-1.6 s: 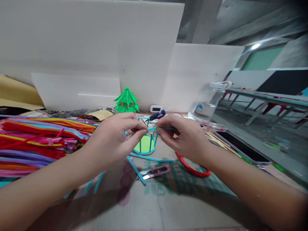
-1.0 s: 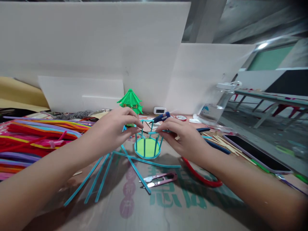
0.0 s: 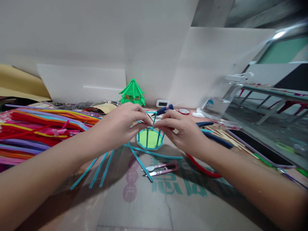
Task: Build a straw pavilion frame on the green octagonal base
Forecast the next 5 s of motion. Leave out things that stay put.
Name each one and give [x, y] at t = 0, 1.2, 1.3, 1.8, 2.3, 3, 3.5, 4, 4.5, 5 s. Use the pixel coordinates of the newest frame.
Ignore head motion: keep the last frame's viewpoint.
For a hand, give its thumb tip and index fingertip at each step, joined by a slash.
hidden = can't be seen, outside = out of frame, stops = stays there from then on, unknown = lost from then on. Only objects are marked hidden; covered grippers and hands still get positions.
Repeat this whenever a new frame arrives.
light blue straw: [154, 127] [156, 128] [156, 128] [156, 128] [156, 128] [165, 122] [168, 121] [164, 124] [174, 89] [184, 92]
red and yellow scissors: [195, 161] [195, 161] [195, 161] [195, 161] [195, 161] [195, 161] [195, 161] [195, 161] [195, 161] [193, 143]
left hand: [147, 124]/[151, 126] [150, 126]/[150, 127] [150, 126]/[150, 127] [150, 126]/[149, 128] [149, 125]/[151, 127] [161, 125]/[169, 120] [164, 127]/[173, 128] [167, 127]/[168, 127] [153, 103]/[146, 107] [152, 102]/[145, 107]
right hand: [161, 125]/[154, 128] [165, 127]/[160, 129] [165, 127]/[160, 129] [165, 129]/[159, 130] [165, 127]/[162, 129] [168, 121]/[166, 125] [171, 122]/[169, 127] [169, 125]/[167, 128] [196, 139]/[187, 130] [196, 144]/[188, 138]

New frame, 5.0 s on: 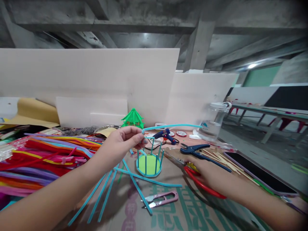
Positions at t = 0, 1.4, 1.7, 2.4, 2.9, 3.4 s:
light blue straw: [171, 126] [168, 150] [169, 149] [139, 128] stops
light blue straw offcut: hidden hidden hidden [153, 169] [155, 164] [160, 149]
red and yellow scissors: [189, 169] [184, 185] [186, 188] [192, 167] [192, 174] [192, 174]
left hand: [147, 135]/[142, 137] [157, 158]/[155, 160] [158, 156]/[156, 162] [143, 132]/[139, 135] [144, 133]/[139, 137] [142, 133]/[138, 135]
right hand: [193, 169]/[185, 163] [179, 200]/[168, 176] [186, 197]/[168, 178] [189, 168]/[187, 161] [172, 157]/[166, 154] [175, 148]/[175, 150]

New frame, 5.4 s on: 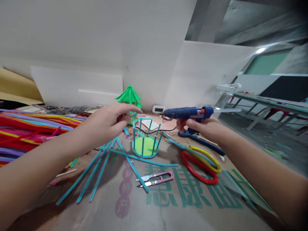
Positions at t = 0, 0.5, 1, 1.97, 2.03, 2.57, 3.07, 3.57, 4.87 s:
light blue straw: [133, 114] [125, 131] hidden hidden hidden hidden [137, 110] [137, 116] [150, 131]
blue hot glue gun: [189, 114] [184, 122] [181, 130] [181, 129] [181, 129] [180, 130] [194, 111] [160, 117] [160, 119]
left hand: [130, 117]/[138, 116] [136, 131]/[142, 129] [139, 133]/[141, 133] [139, 133]/[141, 134] [139, 133]/[141, 134] [139, 133]/[141, 134] [129, 117]/[136, 119] [131, 117]/[131, 117] [148, 131]/[145, 136]

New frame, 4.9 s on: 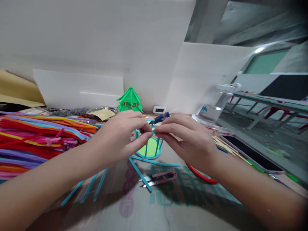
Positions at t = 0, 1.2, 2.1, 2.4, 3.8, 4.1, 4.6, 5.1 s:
light blue straw: [153, 131] [150, 137] [148, 137] stops
left hand: [151, 132]/[148, 136] [143, 134]/[145, 136] stops
right hand: [159, 133]/[155, 133] [163, 133]/[160, 140] [163, 136]/[153, 140] stops

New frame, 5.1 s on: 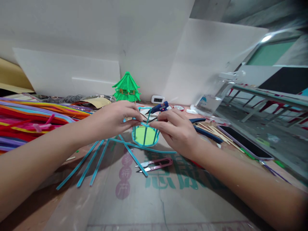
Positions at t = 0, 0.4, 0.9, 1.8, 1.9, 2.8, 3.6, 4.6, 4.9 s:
left hand: [141, 122]/[143, 123] [140, 121]/[143, 123] [141, 122]/[143, 123] [141, 122]/[143, 124] [141, 122]/[143, 124] [134, 118]/[143, 116] [140, 121]/[142, 122] stops
right hand: [161, 124]/[149, 126] [156, 126]/[151, 119] [155, 127]/[151, 123] [159, 125]/[150, 126] [159, 124]/[150, 126] [157, 129]/[154, 121] [154, 125]/[149, 126] [153, 124]/[149, 126] [153, 128]/[152, 118]

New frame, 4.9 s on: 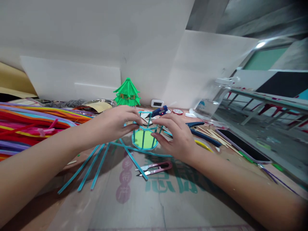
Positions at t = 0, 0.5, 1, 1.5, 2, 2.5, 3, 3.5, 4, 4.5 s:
left hand: [139, 125]/[143, 127] [153, 133]/[155, 125] [146, 136]/[150, 121] [138, 116]/[140, 112] [129, 133]/[125, 120] [133, 141]/[134, 131] [124, 132]/[125, 128] [122, 122]/[123, 128] [147, 105]/[144, 110] [147, 113]/[147, 115]
right hand: [153, 132]/[152, 123] [153, 136]/[151, 139] [152, 139]/[149, 140] [157, 137]/[156, 138] [161, 137]/[162, 142] [167, 118]/[167, 122] [174, 115]/[170, 117] [193, 102]/[191, 109] [173, 117]/[174, 109] [163, 115]/[164, 116]

